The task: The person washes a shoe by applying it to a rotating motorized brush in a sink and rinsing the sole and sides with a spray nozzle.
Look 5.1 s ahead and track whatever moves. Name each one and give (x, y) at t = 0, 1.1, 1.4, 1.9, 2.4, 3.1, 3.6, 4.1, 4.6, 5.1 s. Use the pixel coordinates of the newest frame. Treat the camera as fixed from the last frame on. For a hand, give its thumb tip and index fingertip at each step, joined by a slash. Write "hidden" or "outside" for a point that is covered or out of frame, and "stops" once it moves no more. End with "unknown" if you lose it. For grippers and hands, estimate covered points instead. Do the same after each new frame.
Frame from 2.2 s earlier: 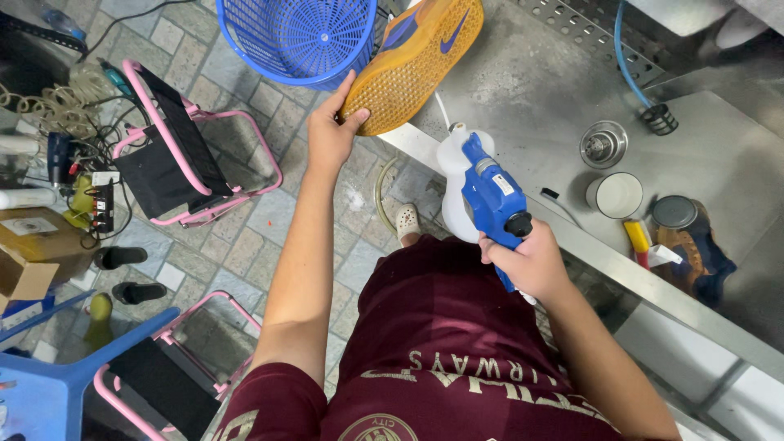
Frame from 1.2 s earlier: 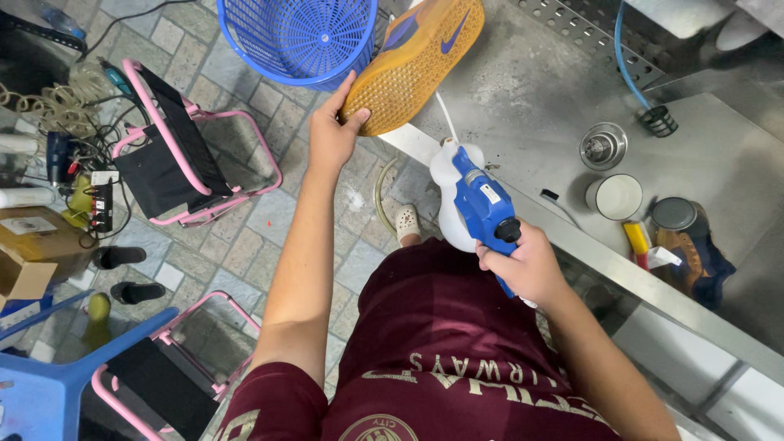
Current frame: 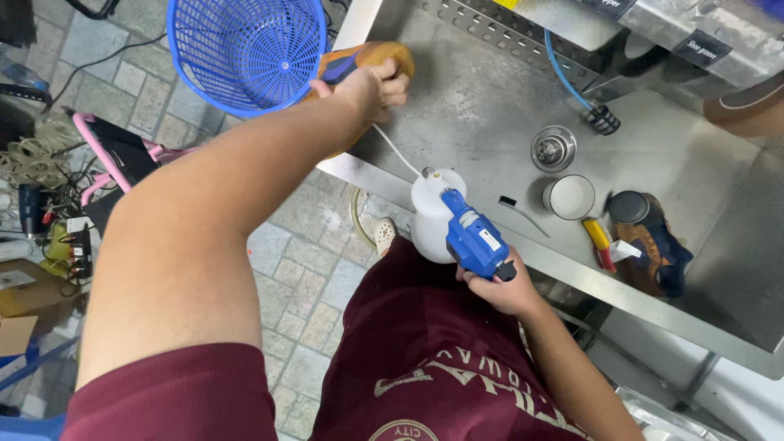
tan and navy sneaker with gum sole: (363, 64) (340, 125) (331, 116) (329, 118) (329, 117) (327, 118) (327, 118) (326, 121) stops
blue spray gun with white bottle: (463, 229) (469, 210) (479, 205) (473, 212) (461, 212) (455, 204) (456, 196) (450, 192) (442, 192) (431, 207)
left hand: (317, 88)/(383, 110) (333, 165)/(306, 113) (328, 159)/(290, 107) (328, 161)/(289, 110) (327, 159)/(288, 110) (327, 162)/(286, 114) (328, 162)/(286, 115) (326, 164)/(285, 118) (327, 165)/(282, 120) (328, 168)/(281, 123)
right hand: (470, 277)/(462, 262) (468, 257)/(467, 249) (478, 250)/(476, 244) (478, 255)/(473, 245) (472, 255)/(469, 251) (467, 251)/(466, 246) (467, 242)/(466, 234) (462, 237)/(460, 224) (457, 240)/(455, 225) (449, 250)/(448, 239)

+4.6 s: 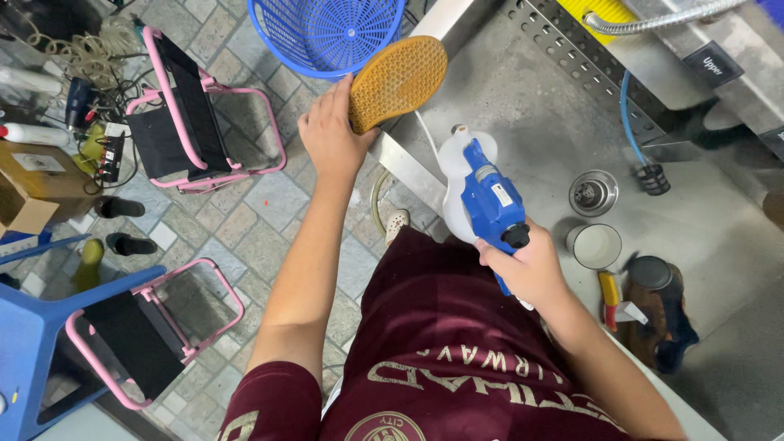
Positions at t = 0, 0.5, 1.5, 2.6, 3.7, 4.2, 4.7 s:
blue spray gun with white bottle: (483, 197) (466, 207) (473, 202) (488, 187) (470, 185) (483, 176) (471, 183)
left hand: (375, 134)/(346, 76) (375, 137)/(345, 79) (370, 147)/(334, 101) stops
right hand: (481, 248)/(484, 233) (471, 255)/(472, 244) (477, 249)/(477, 238) (486, 237)/(488, 228) (474, 237)/(470, 232) (478, 228)/(474, 224) (470, 234)/(468, 229)

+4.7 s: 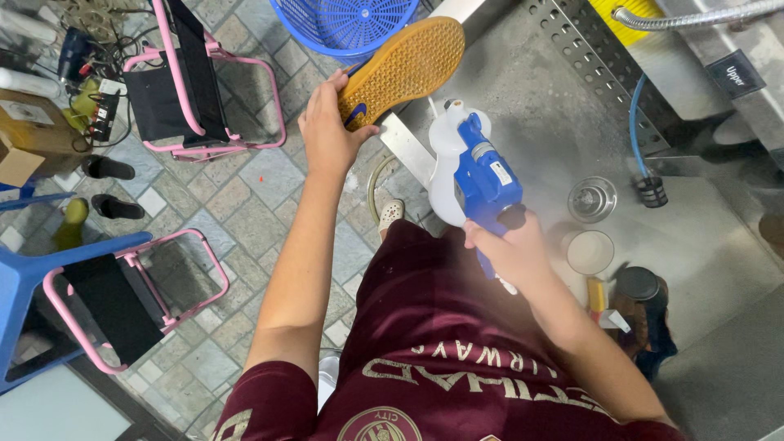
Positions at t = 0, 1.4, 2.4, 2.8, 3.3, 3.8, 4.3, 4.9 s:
blue spray gun with white bottle: (479, 176) (512, 161) (477, 183) (476, 184) (464, 193) (446, 199) (441, 195) (457, 193)
right hand: (472, 228)/(471, 223) (494, 214)/(497, 198) (472, 234)/(472, 226) (472, 237)/(469, 233) (460, 247)/(460, 247) (439, 250)/(437, 244) (427, 247)/(426, 233) (444, 246)/(444, 235)

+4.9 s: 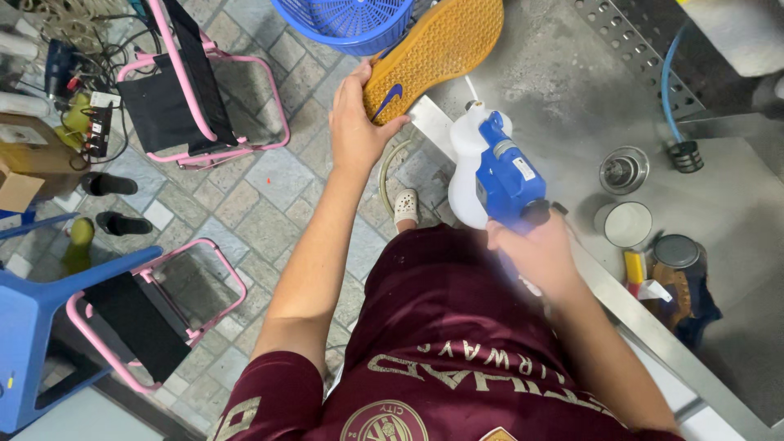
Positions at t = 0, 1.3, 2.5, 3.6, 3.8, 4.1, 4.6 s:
blue spray gun with white bottle: (501, 175) (515, 177) (533, 173) (488, 196) (500, 188) (524, 174) (530, 183)
left hand: (407, 123)/(367, 71) (409, 121)/(368, 72) (404, 118)/(360, 65) (392, 131)/(365, 66) stops
right hand: (493, 231)/(491, 220) (514, 230)/(514, 224) (526, 226)/(522, 217) (495, 246)/(495, 236) (501, 240)/(500, 228) (520, 228)/(517, 226) (529, 234)/(524, 223)

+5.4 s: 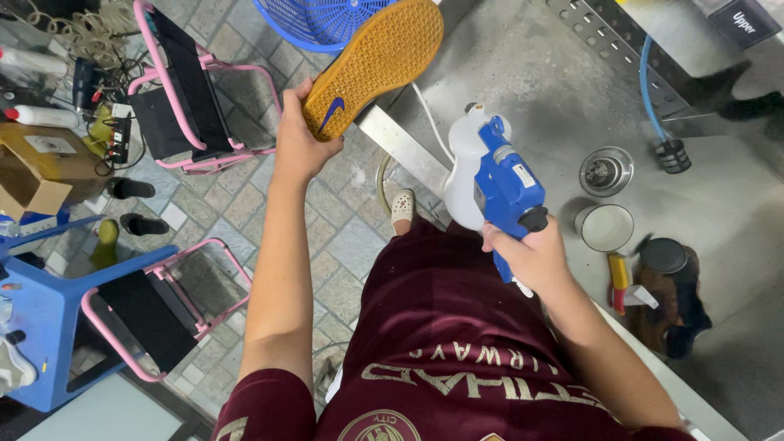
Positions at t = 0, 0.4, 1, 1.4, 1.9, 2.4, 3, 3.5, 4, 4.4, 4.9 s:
blue spray gun with white bottle: (499, 180) (503, 180) (515, 168) (508, 163) (495, 170) (474, 194) (457, 199) (430, 201) (408, 199) stops
left hand: (344, 140)/(306, 85) (347, 133)/(303, 86) (344, 138)/(299, 89) (343, 138)/(297, 89) (343, 138)/(296, 89) (347, 135)/(303, 82) (357, 133)/(312, 79) (356, 127)/(310, 72) (354, 125)/(309, 68) stops
right hand: (491, 232)/(489, 223) (491, 233)/(489, 225) (501, 217)/(499, 205) (497, 216)/(495, 206) (489, 227)/(489, 214) (481, 246)/(478, 234) (457, 253)/(453, 244) (430, 257)/(429, 247) (413, 255)/(412, 241) stops

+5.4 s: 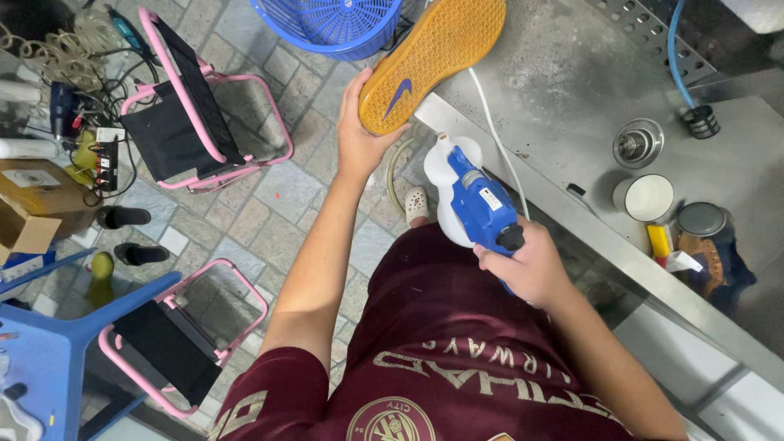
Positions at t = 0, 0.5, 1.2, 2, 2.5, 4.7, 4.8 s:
tan and navy sneaker with gum sole: (431, 56) (429, 55) (429, 54) (386, 30) (412, 42) (374, 50) (379, 55)
blue spray gun with white bottle: (474, 202) (473, 199) (466, 208) (530, 191) (496, 209) hidden hidden
left hand: (408, 126)/(366, 71) (407, 125)/(365, 70) (406, 124)/(365, 69) (380, 122)/(294, 62) (353, 179)/(245, 106) (255, 71)/(320, 66) (257, 74)/(318, 64)
right hand: (482, 255)/(480, 244) (479, 254)/(479, 243) (477, 260)/(475, 247) (510, 244)/(509, 224) (492, 256)/(491, 235) unknown

